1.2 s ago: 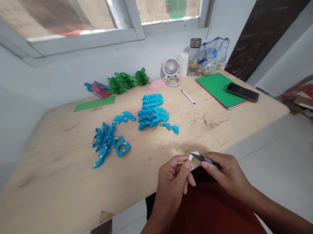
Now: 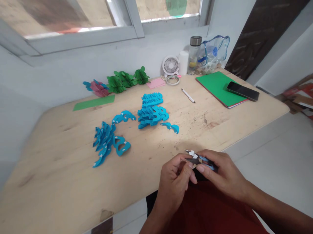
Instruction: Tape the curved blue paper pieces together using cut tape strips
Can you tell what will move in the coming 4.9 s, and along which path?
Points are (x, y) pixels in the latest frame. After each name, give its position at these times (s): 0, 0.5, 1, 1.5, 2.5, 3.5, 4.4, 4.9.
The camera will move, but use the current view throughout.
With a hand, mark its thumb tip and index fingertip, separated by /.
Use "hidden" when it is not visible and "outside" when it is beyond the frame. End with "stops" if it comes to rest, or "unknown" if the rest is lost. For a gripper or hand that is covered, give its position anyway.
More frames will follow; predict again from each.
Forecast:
blue-handled thread snips: (202, 161) (201, 162) (202, 162) (203, 161) (211, 147) (246, 123) (241, 124) (238, 123)
thin roll of tape: hidden hidden hidden hidden (193, 154) (207, 106) (210, 106) (214, 107)
left hand: (194, 161)/(197, 163) (195, 159)/(199, 163) (196, 162)/(198, 167) (196, 161)/(199, 168) (202, 150)/(203, 157) (214, 109)/(222, 99) (212, 104)/(218, 97) (216, 107)/(217, 90)
right hand: (197, 167)/(194, 166) (197, 167)/(193, 165) (198, 167)/(194, 163) (198, 165)/(195, 170) (207, 151)/(203, 149) (242, 123)/(237, 123) (238, 123)/(233, 123) (235, 122)/(229, 123)

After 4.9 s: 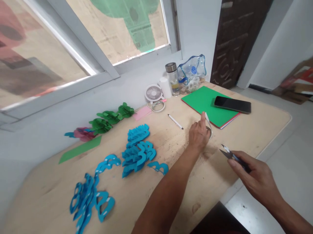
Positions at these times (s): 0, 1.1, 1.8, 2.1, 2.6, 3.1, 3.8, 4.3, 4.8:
blue-handled thread snips: (234, 158) (195, 197) (186, 207) (188, 206) (189, 207) (189, 209) (191, 199) (208, 152) (212, 145)
left hand: (208, 130)/(203, 112) (174, 191)/(180, 189) (171, 207)/(176, 210) (172, 206)/(177, 210) (173, 206)/(177, 213) (173, 207)/(177, 215) (165, 205)/(164, 208) (171, 198)/(169, 202) (174, 191)/(174, 191)
right hand: (229, 160)/(224, 156) (196, 204)/(197, 190) (183, 213)/(191, 201) (184, 212)/(190, 198) (185, 211)/(190, 197) (185, 214)/(190, 199) (190, 205)/(195, 195) (207, 155)/(210, 149) (210, 148)/(213, 143)

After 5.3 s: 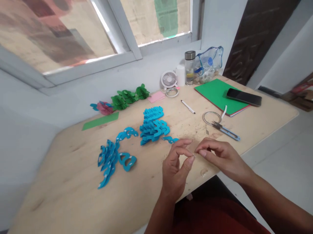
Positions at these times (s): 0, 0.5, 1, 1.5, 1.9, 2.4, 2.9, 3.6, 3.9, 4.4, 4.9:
small white tape piece: hidden hidden hidden (192, 156) (189, 158) (186, 159) (190, 159) (192, 160) (192, 161) stops
left hand: (192, 158)/(192, 159) (186, 164)/(189, 166) (191, 165)/(194, 168) (185, 156)/(185, 156) (186, 159)/(182, 155) (187, 162)/(180, 156) (189, 161)/(187, 162) (191, 163)/(190, 163) (190, 163)/(189, 164) (189, 166)/(189, 166) (190, 167)/(190, 165)
right hand: (199, 151)/(196, 156) (190, 160)/(193, 167) (196, 160)/(198, 164) (194, 152)/(197, 157) (192, 153)/(194, 159) (194, 152)/(196, 158) (195, 153)/(192, 146) (199, 153)/(197, 156) (197, 157)/(195, 161) (195, 164)/(193, 167) (195, 164)/(194, 168)

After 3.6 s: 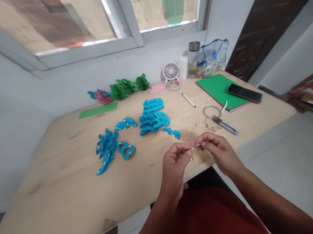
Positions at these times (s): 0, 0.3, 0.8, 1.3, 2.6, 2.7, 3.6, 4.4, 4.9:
right hand: (200, 143)/(197, 145) (197, 147)/(195, 151) (195, 153)/(194, 155) stops

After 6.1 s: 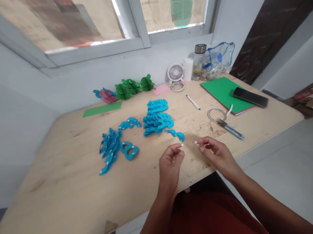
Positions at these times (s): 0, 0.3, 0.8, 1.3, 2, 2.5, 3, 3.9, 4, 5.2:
curved blue paper piece: (176, 134) (176, 134) (174, 134) (180, 141) (190, 165) (175, 149) (176, 147) (184, 148) (184, 148) (179, 159)
small white tape piece: (196, 142) hidden hidden hidden (184, 135) (189, 136) (188, 146) (184, 144) (184, 143) (182, 153)
small white tape piece: (182, 144) (172, 142) (167, 141) (162, 140) (175, 139) (161, 138) (162, 138) (170, 140) (169, 141) (168, 138)
left hand: (184, 151)/(181, 146) (176, 146)/(167, 139) (171, 149)/(162, 139) (168, 147)/(155, 139) (187, 161)/(167, 138) (174, 152)/(157, 136) (174, 151)/(159, 135) (177, 150)/(163, 135) (174, 149)/(163, 136) (177, 150)/(164, 136)
right hand: (199, 147)/(196, 145) (195, 144)/(193, 131) (184, 140)/(179, 124) (191, 148)/(193, 126) (191, 161)/(186, 136) (192, 149)/(189, 138) (192, 153)/(190, 150) (189, 150)/(184, 146) (190, 149)/(185, 145) (189, 159)/(183, 155)

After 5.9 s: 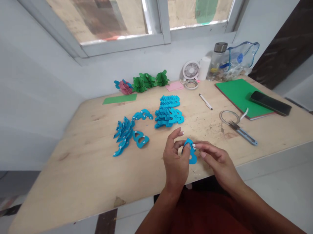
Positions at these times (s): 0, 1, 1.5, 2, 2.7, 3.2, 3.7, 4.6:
left hand: (188, 144)/(181, 130) (187, 145)/(191, 134) (188, 145)/(191, 134) (187, 146)/(191, 135) (189, 146)/(191, 134) (187, 146)/(190, 134) (187, 147)/(190, 134) (188, 147)/(188, 132)

